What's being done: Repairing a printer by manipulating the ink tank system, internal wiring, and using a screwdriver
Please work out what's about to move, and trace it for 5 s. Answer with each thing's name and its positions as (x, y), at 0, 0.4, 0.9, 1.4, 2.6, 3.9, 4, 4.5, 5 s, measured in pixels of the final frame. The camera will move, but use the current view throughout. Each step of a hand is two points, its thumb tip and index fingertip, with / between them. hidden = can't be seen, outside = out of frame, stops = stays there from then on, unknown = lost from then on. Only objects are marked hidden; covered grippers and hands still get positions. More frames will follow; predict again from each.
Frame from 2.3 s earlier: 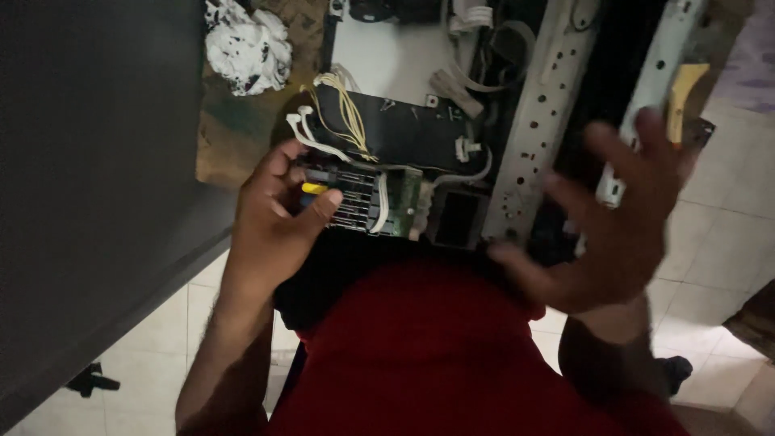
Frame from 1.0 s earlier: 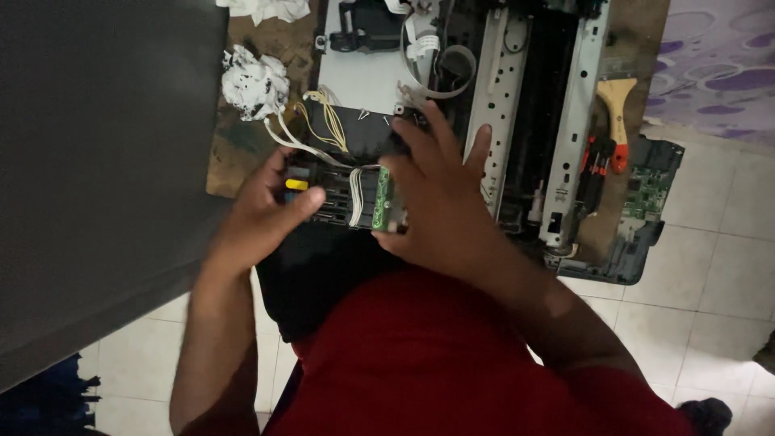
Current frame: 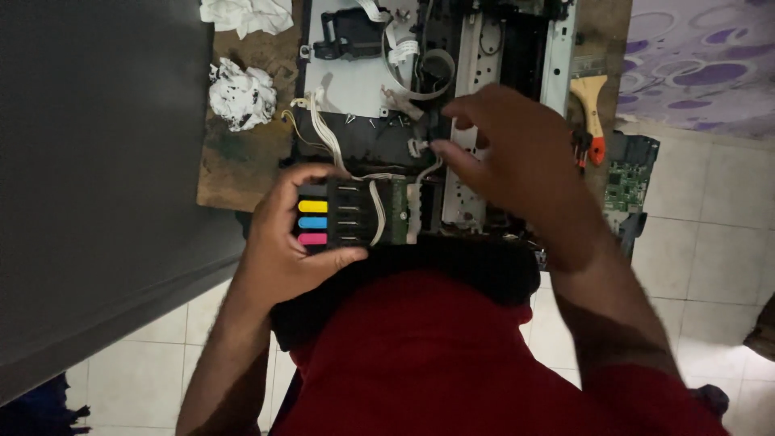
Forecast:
black ink tank assembly with colored caps: (357, 212) (356, 208) (349, 188) (355, 174) stops
translucent plastic ink connector cap: (402, 103) (395, 101) (462, 132) (459, 218) (435, 211) (413, 225) (407, 221) (394, 226) (387, 221)
left hand: (365, 252)/(334, 173) (363, 243)/(327, 166) (338, 199)/(323, 162) (320, 138)/(321, 121) (324, 135)/(335, 135) stops
right hand: (435, 149)/(444, 112) (413, 121)/(428, 122) (464, 142)/(471, 155) (457, 227)/(477, 222) (453, 202)/(430, 187) (418, 230)/(419, 205) (398, 231)/(407, 219) (388, 230)/(402, 221) (382, 229)/(397, 219)

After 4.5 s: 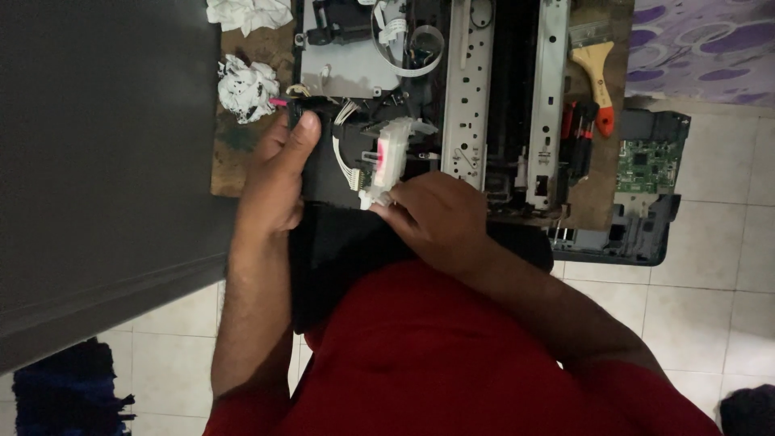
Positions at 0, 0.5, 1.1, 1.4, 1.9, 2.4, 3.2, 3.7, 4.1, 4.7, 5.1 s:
right hand: (379, 203)/(392, 193) (374, 203)/(389, 193) (382, 204)/(384, 186) (381, 198)/(386, 179) (383, 200)/(389, 188) (383, 198)/(385, 184) (388, 198)/(392, 185) (378, 198)/(385, 187) (374, 196)/(378, 184) stops

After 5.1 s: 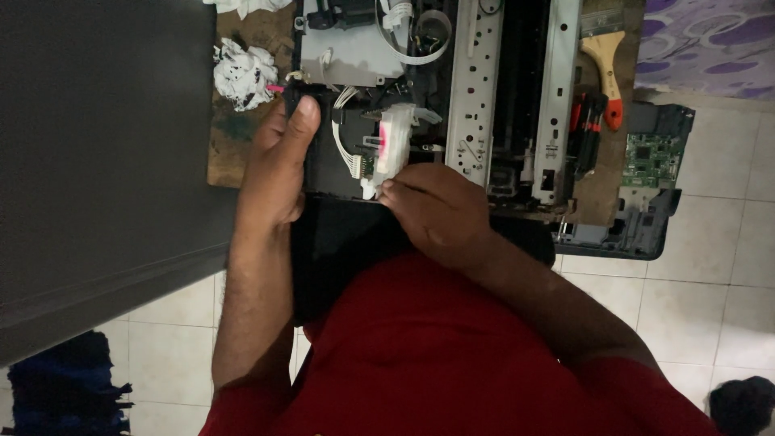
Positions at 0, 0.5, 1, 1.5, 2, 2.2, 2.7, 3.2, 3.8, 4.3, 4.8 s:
black ink tank assembly with colored caps: (346, 138) (347, 139) (346, 138) (347, 137) (350, 139) (350, 140) (358, 142) (351, 143) (348, 170) (331, 179) (332, 177)
left hand: (314, 90)/(327, 103) (321, 98)/(332, 110) (312, 100)/(326, 97) (311, 88)/(331, 105) (317, 93)/(335, 100) (315, 97)/(329, 99) (323, 101)/(348, 100) (329, 124)/(329, 105) (347, 208)/(324, 127) (317, 187)/(302, 120) (323, 171)/(291, 119)
right hand: (390, 200)/(380, 174) (382, 195)/(380, 180) (398, 195)/(399, 176) (394, 184)/(393, 171) (396, 191)/(398, 182) (388, 192)/(388, 178) (389, 202)/(390, 187) (428, 179)/(437, 165) (364, 209)/(371, 105) (369, 221)/(364, 139) (370, 219)/(370, 147)

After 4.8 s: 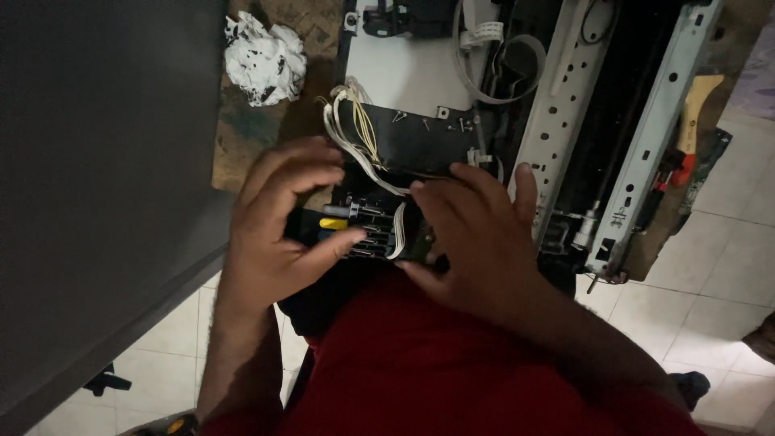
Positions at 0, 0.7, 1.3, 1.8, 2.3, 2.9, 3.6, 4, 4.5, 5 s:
black ink tank assembly with colored caps: (373, 228) (372, 215) (372, 208) (381, 211) stops
left hand: (367, 229)/(339, 174) (361, 211)/(337, 163) (364, 201)/(345, 152) outside/(236, 326) unknown
right hand: (404, 266)/(417, 191) (402, 262)/(422, 176) (405, 253)/(423, 180) (463, 282)/(539, 202) (507, 246)/(561, 191) (483, 215)/(529, 162) (472, 209)/(511, 147) (482, 233)/(529, 178) (584, 248)/(675, 209) (601, 238)/(668, 195)

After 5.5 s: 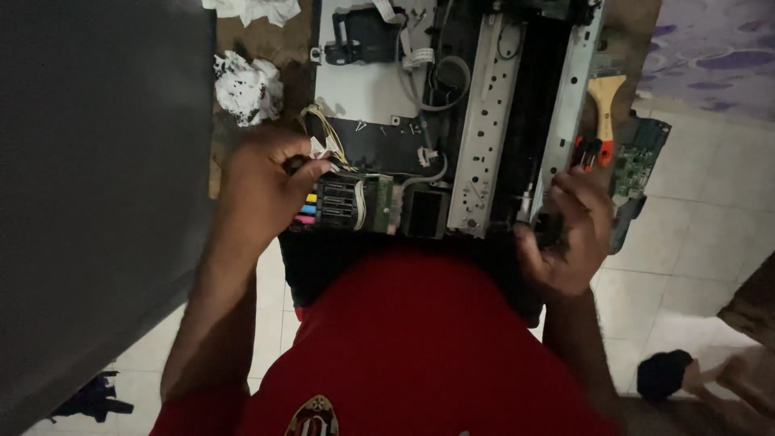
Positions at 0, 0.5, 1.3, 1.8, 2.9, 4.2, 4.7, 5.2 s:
left hand: (330, 169)/(316, 164) (351, 171)/(337, 167) (297, 156)/(295, 143) (279, 168)/(280, 163) (248, 163)/(255, 151) (292, 150)/(293, 159) (303, 178)/(295, 171) (305, 169)/(301, 172)
right hand: (515, 222)/(551, 191) (500, 226)/(535, 198) (529, 222)/(572, 190) (567, 195)/(594, 182) (590, 177)/(595, 171) (521, 175)/(534, 165) (428, 157)/(427, 147) (441, 165)/(441, 160)

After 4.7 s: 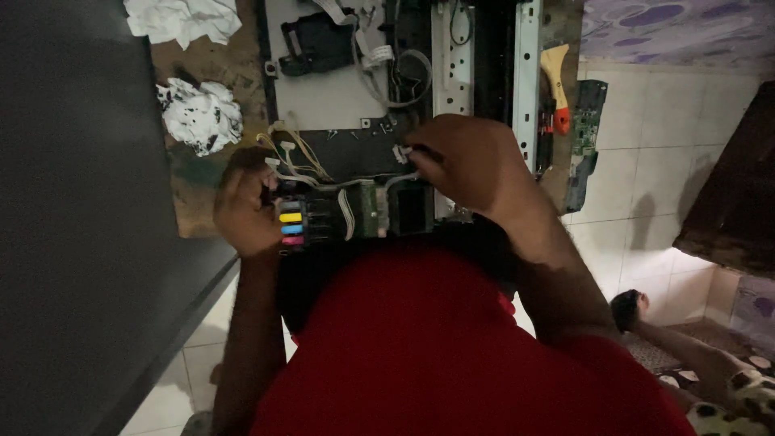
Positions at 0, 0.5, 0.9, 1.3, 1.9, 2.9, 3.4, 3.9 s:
small white plastic clip: (401, 153) (412, 155) (461, 185) (430, 255) (492, 237) (530, 196) stops
left hand: (279, 195)/(271, 189) (279, 186)/(275, 189) (227, 186)/(233, 175) (457, 278)/(447, 239) (517, 258)/(513, 224) (512, 228)/(526, 149) (509, 230)/(523, 156) (508, 229)/(524, 158)
right hand: (410, 152)/(406, 142) (426, 158)/(425, 153) (475, 196)/(479, 194) (445, 254)/(451, 265) (508, 241)/(511, 225) (548, 201)/(549, 196) (547, 202)/(544, 201) (545, 201)/(543, 197)

